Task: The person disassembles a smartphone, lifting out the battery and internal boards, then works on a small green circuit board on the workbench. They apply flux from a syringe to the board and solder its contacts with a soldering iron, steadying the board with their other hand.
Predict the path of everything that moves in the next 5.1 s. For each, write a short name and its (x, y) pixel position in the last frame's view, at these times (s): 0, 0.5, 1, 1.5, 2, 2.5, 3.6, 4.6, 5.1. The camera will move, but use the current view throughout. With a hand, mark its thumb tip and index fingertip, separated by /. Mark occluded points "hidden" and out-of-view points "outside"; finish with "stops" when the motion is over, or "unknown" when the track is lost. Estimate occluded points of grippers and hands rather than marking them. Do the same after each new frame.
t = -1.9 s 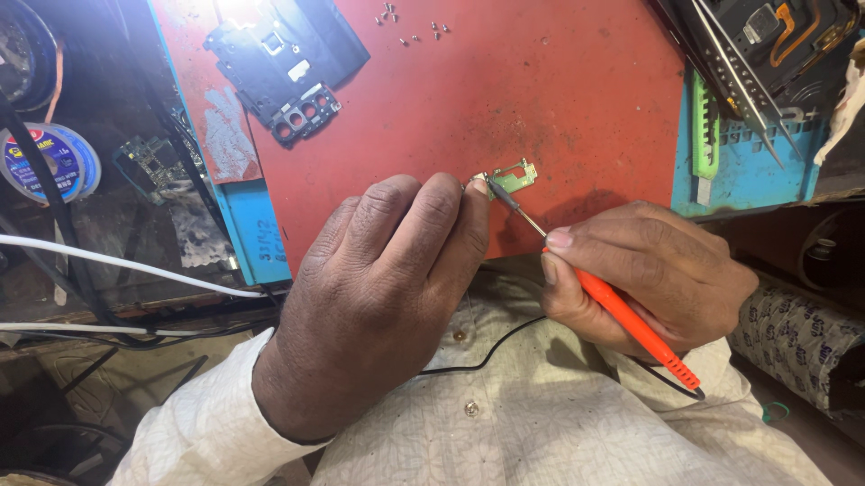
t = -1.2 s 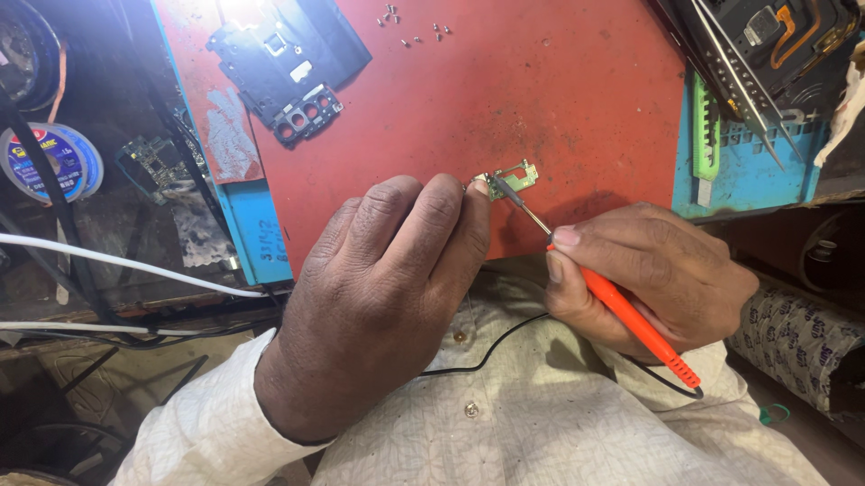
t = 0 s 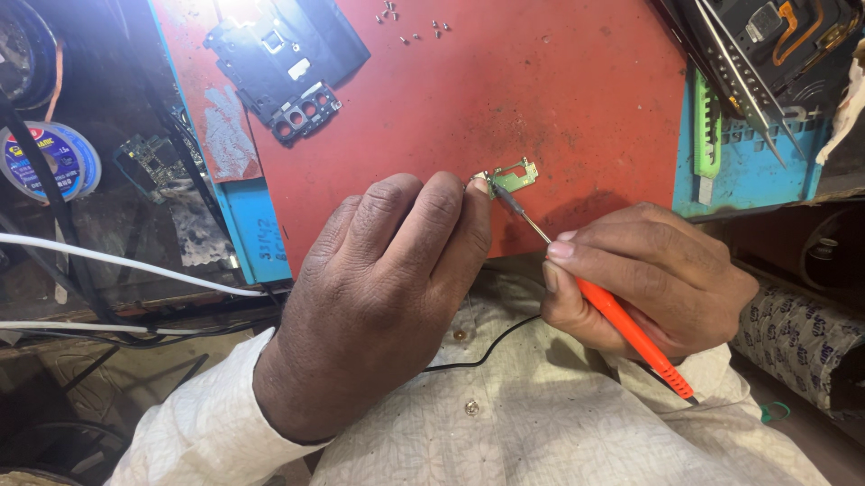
orange soldering iron: (595, 292) (589, 286) (591, 286) (592, 289) (651, 270) (565, 195) (359, 250) (573, 207) (696, 249)
small green circuit board: (497, 182) (497, 182) (498, 181) (499, 181) (499, 183) (474, 186) (460, 171) (460, 171) (483, 158)
left hand: (461, 253)/(472, 185) (460, 256)/(473, 186) (464, 255)/(475, 188) (461, 251)/(477, 181) (463, 244)/(473, 187) (478, 285)/(468, 223) (294, 256)/(250, 253) (388, 277)/(373, 267) (444, 218)/(452, 188)
right hand: (545, 273)/(564, 252) (539, 265)/(559, 243) (537, 260)/(556, 241) (537, 264)/(557, 242) (619, 272)/(630, 229) (516, 223)/(543, 188) (346, 239)/(303, 202) (516, 221)/(546, 197) (681, 270)/(692, 194)

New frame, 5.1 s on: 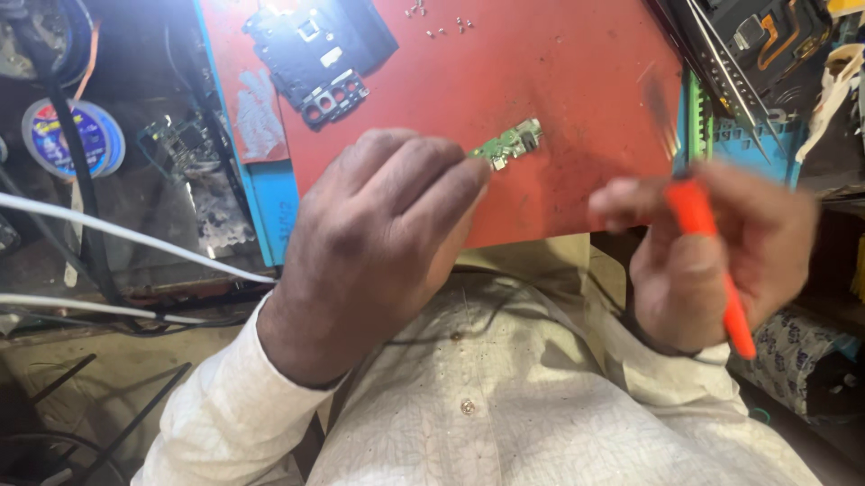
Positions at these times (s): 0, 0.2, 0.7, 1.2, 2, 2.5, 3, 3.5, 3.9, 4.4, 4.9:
orange soldering iron: (699, 227) (652, 280) (608, 268) (593, 268) (585, 273) (586, 272) (580, 273) (594, 275) (588, 275) (588, 274) (595, 276)
left hand: (466, 202)/(477, 172) (464, 213)/(490, 172) (470, 215)/(492, 168) (477, 216)/(494, 167) (475, 222)/(494, 168) (478, 220)/(494, 169) (482, 217)/(498, 168) (476, 222)/(495, 171) stops
right hand: (686, 246)/(694, 178) (625, 255)/(629, 223) (569, 250)/(586, 216) (547, 253)/(562, 212) (552, 252)/(571, 229) (545, 248)/(563, 225) (541, 248)/(557, 229) (556, 254)/(579, 233) (552, 252)/(572, 228) (548, 248)/(569, 226) (548, 262)/(565, 221)

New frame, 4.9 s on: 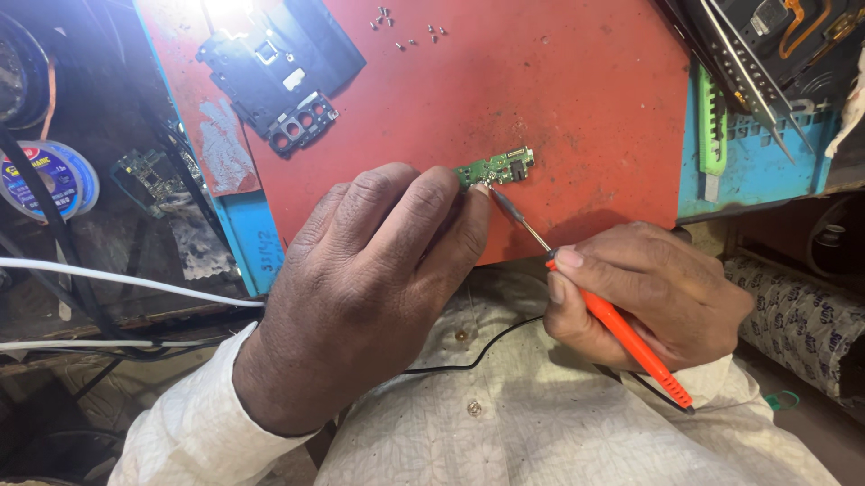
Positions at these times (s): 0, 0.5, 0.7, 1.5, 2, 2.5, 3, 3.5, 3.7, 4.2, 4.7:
orange soldering iron: (592, 300) (589, 299) (620, 317) outside outside outside (830, 228) (791, 230) (787, 232) stops
small green circuit board: (492, 169) (492, 170) (493, 171) (479, 183) (494, 178) (491, 170) (488, 161) stops
flux syringe: hidden hidden hidden outside (788, 82) (720, 194) (642, 217) (623, 212) stops
left hand: (453, 253)/(475, 197) (457, 253)/(478, 195) (460, 242)/(481, 194) (441, 226)/(460, 197) (446, 228)/(461, 204) (460, 232)/(475, 199) stops
right hand: (544, 280)/(556, 243) (557, 285)/(567, 253) (577, 296)/(597, 268) outside outside (766, 231)/(846, 217) (694, 237)/(756, 224) (692, 237)/(745, 252) (693, 232)/(743, 254) stops

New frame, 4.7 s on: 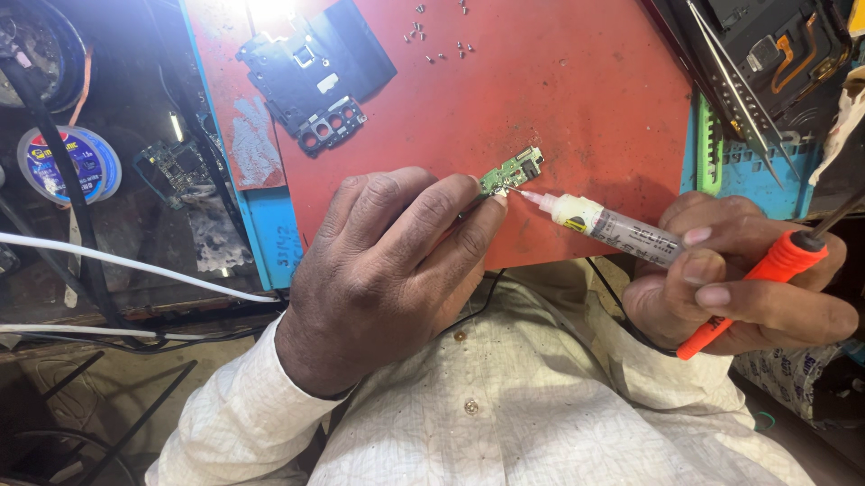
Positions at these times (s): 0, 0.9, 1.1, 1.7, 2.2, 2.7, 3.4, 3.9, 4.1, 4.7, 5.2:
orange soldering iron: (783, 262) (786, 260) (826, 287) (686, 287) (646, 277) (634, 274) stops
flux syringe: (627, 232) (630, 236) (667, 232) (676, 88) stops
right hand: (701, 255)/(742, 280) (701, 251)/(737, 278) (742, 247)/(753, 230) (682, 291)/(709, 235) (594, 250)/(608, 227) (590, 253)/(596, 226) (580, 264)/(588, 238) (576, 259)/(585, 238) (579, 255)/(587, 235) (582, 261)/(591, 239) (584, 261)/(594, 241)

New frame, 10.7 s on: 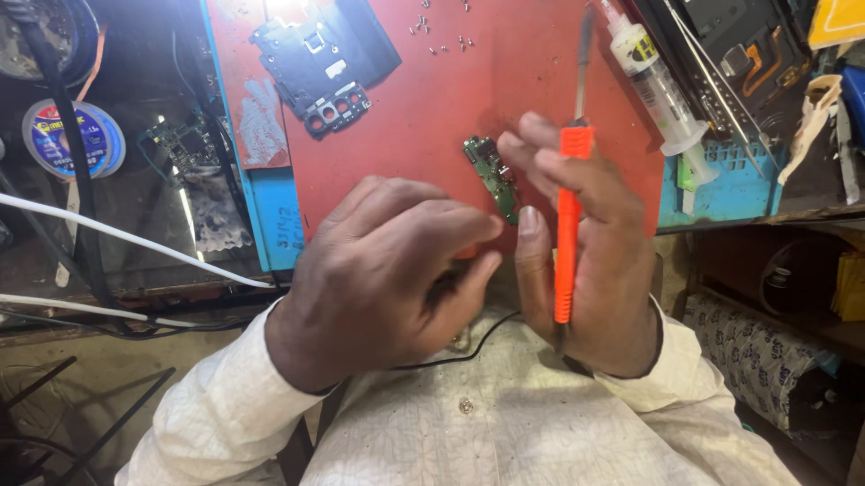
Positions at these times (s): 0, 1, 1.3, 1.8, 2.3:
orange soldering iron: (572, 173) (656, 281) (630, 290) (615, 286) (620, 281)
small green circuit board: (492, 178) (504, 192) stops
left hand: (480, 249)/(474, 218) (506, 248)/(490, 194) (475, 236)/(489, 201) (469, 234)/(485, 206) (473, 233)/(486, 207)
right hand: (521, 207)/(559, 147) (619, 266)/(637, 239) (574, 269)/(594, 248) (557, 267)/(571, 245) (563, 264)/(576, 240)

